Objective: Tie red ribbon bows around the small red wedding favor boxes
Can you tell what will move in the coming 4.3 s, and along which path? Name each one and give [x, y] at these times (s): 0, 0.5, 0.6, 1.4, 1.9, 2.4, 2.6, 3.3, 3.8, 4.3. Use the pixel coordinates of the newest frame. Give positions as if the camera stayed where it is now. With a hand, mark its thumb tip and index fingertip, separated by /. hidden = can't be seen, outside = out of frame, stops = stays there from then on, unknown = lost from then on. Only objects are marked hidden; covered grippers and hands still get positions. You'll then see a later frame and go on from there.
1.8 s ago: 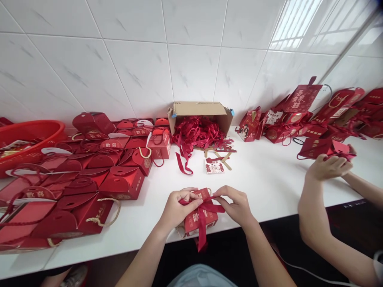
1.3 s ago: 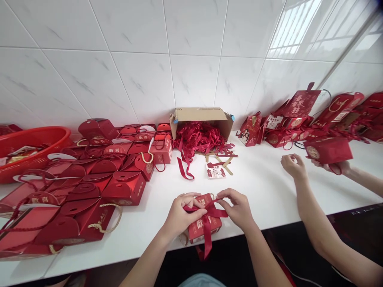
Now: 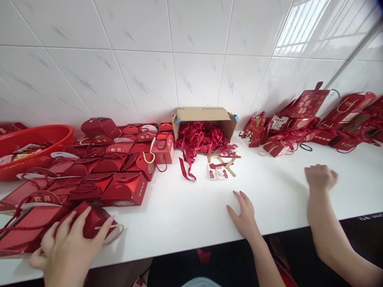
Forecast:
red favor box with gold rope handles: [91, 223] [181, 211] [183, 211] [191, 204] stops
red satin ribbon: [186, 171] [186, 171] [184, 170] [217, 211] [211, 228] [189, 224] [199, 227] [230, 240] [223, 224] [225, 231]
left hand: [113, 215]/[90, 207] [175, 229]/[184, 203] [185, 227]/[192, 201] [199, 213]/[209, 198] [194, 217]/[183, 234] [140, 199]/[130, 222] [131, 198]/[122, 222] unknown
right hand: [229, 205]/[232, 192] [201, 193]/[194, 182] [193, 190]/[186, 180] [223, 221]/[213, 222] [224, 218]/[222, 214] [236, 231]/[227, 218] [262, 232]/[256, 235] [301, 194]/[295, 196] [281, 179]/[275, 177] [203, 197]/[211, 207]

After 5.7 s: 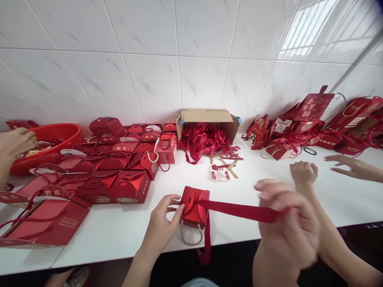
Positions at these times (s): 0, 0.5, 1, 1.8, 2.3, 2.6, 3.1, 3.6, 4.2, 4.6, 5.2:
red satin ribbon: [230, 209] [206, 220] [206, 226] [206, 227] [201, 208] [199, 205] [203, 208] [201, 205] [200, 206] [200, 205] [197, 204]
left hand: [181, 205]/[181, 200] [177, 203]/[175, 198] [180, 209]/[177, 203] [181, 210]/[175, 200] [162, 205]/[157, 214] [163, 199]/[162, 201] [189, 205]/[177, 216] [186, 200]/[177, 211] [186, 201]/[173, 211] [177, 202]/[172, 204] [175, 214]/[175, 202]
right hand: [286, 204]/[269, 211] [195, 197]/[195, 205] [191, 202]/[192, 210] [189, 202]/[189, 210] [207, 195]/[204, 192] [214, 212]/[216, 208] [217, 213]/[216, 209] [220, 199]/[216, 206] [216, 201]/[223, 209] [220, 200]/[223, 197] [223, 205]/[219, 197]

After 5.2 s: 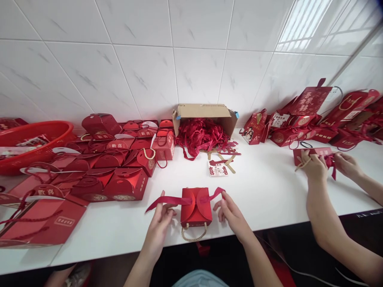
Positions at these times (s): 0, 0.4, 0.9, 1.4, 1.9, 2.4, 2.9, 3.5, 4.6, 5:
red satin ribbon: [194, 200] [194, 200] [195, 199] [196, 199] [193, 201] [193, 202] [194, 200] [201, 174] [195, 191] [193, 190]
left hand: [172, 210]/[173, 198] [159, 206]/[160, 199] [141, 198]/[142, 201] [139, 187]/[140, 183] [171, 167]/[175, 160] [170, 165]/[175, 159] [178, 165]/[183, 161] [198, 179]/[192, 155] [190, 177]/[190, 163] [187, 175]/[189, 159]
right hand: [221, 200]/[217, 193] [231, 194]/[232, 194] [236, 191]/[233, 191] [239, 182]/[234, 179] [219, 171]/[212, 174] [225, 166]/[218, 168] [226, 162]/[218, 163] [211, 171]/[202, 165] [207, 190]/[195, 194] [205, 190]/[193, 190]

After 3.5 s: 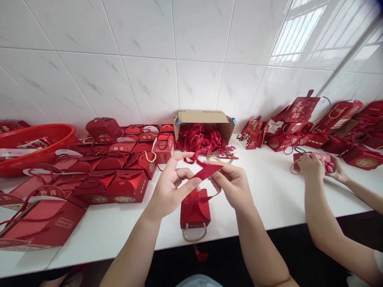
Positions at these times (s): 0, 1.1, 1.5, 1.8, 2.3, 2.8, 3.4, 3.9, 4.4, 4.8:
red satin ribbon: [202, 174] [196, 189] [195, 189] [198, 176] [197, 203] [196, 200] [196, 203] [197, 202] [201, 201] [200, 202]
left hand: [199, 178]/[194, 156] [192, 176]/[191, 164] [190, 175]/[190, 160] [184, 178]/[177, 156] [149, 209]/[145, 201] [187, 201]/[186, 193] [189, 204]/[181, 212] [186, 205]/[175, 206] [198, 197]/[197, 187] [195, 203]/[194, 189]
right hand: [211, 171]/[203, 165] [208, 189]/[197, 192] [206, 189]/[195, 189] [220, 180]/[214, 176] [246, 207]/[245, 206] [199, 216]/[195, 190] [208, 202]/[210, 202] [217, 197]/[222, 207] [213, 204]/[209, 206] [203, 204]/[197, 206]

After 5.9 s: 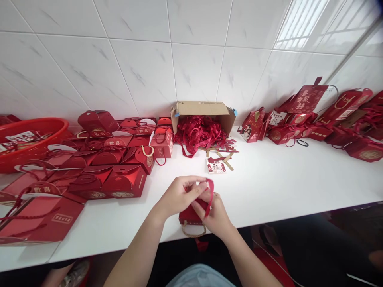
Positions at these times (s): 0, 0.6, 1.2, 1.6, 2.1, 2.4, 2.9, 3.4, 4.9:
red satin ribbon: [207, 195] [194, 193] [193, 195] [194, 194] [196, 204] [196, 206] [194, 206] [194, 205] [196, 200]
left hand: [203, 184]/[208, 183] [189, 200]/[192, 200] [188, 198]/[192, 201] [192, 198]/[194, 197] [190, 199]/[194, 200] [191, 201]/[195, 201] [185, 199]/[186, 202] [185, 200]/[188, 200] [195, 196]/[193, 197]
right hand: [195, 202]/[192, 205] [198, 196]/[197, 195] [194, 202]/[191, 206] [198, 196]/[193, 201] [202, 206]/[198, 201] [198, 199]/[189, 194] [201, 203]/[188, 208] [201, 205]/[189, 211] [205, 197]/[204, 193]

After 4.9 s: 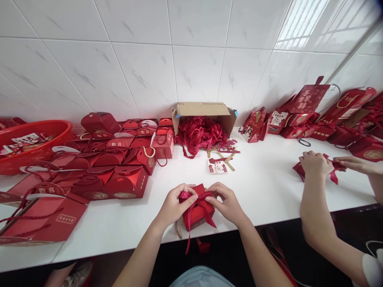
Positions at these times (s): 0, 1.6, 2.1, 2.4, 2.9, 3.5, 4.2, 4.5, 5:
red favor box with gold rope handles: [195, 208] hidden [285, 142] stops
red satin ribbon: [197, 200] hidden [293, 134] stops
red favor box with red rope handles: hidden [109, 211] [110, 212] [134, 222] [205, 201] stops
red satin ribbon: hidden hidden hidden hidden [188, 152] [182, 160] [228, 235] [231, 235] [233, 223]
left hand: [197, 196]/[195, 197] [161, 213]/[156, 205] [109, 208]/[91, 204] [130, 224]/[122, 211] [187, 164]/[189, 158] [185, 165]/[184, 166] [223, 246]/[221, 255] [222, 257]/[214, 265] [162, 226]/[165, 229]

